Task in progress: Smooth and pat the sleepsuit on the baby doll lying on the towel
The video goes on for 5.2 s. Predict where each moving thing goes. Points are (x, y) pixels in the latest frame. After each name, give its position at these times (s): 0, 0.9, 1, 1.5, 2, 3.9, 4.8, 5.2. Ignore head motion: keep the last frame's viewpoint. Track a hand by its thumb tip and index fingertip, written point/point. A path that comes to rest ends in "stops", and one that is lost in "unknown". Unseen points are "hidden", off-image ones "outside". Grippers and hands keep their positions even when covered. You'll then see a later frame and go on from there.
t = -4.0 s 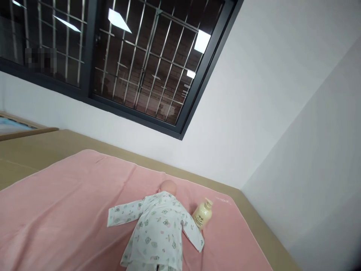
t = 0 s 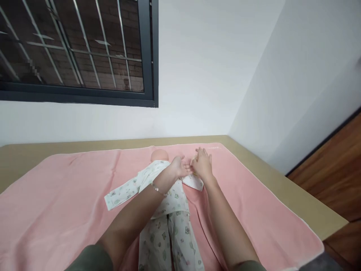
left hand: (183, 154)/(189, 157) (155, 159)/(167, 150) (139, 155)/(157, 146) (161, 170)/(159, 159) (150, 173)/(147, 163) (152, 170)/(150, 171) (153, 170)/(150, 169) (151, 171)/(150, 168)
right hand: (195, 159)/(194, 148) (149, 176)/(151, 148) (133, 193)/(140, 157) (164, 157)/(159, 147) (155, 174)/(154, 165) (158, 171)/(159, 172) (158, 171)/(161, 174) (158, 170)/(161, 166)

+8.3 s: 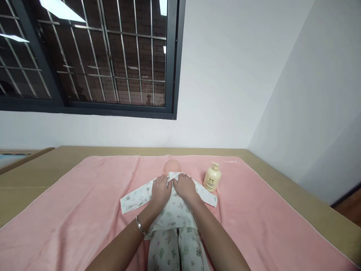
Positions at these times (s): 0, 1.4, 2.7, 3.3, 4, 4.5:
left hand: (169, 180)/(169, 180) (199, 158)/(209, 163) (149, 170)/(166, 167) (167, 168)/(170, 167) (165, 174)/(164, 168) (171, 179)/(173, 172)
right hand: (175, 178)/(178, 178) (211, 166)/(209, 161) (141, 248)/(142, 200) (172, 184)/(170, 174) (175, 189)/(176, 176) (179, 178)/(180, 175)

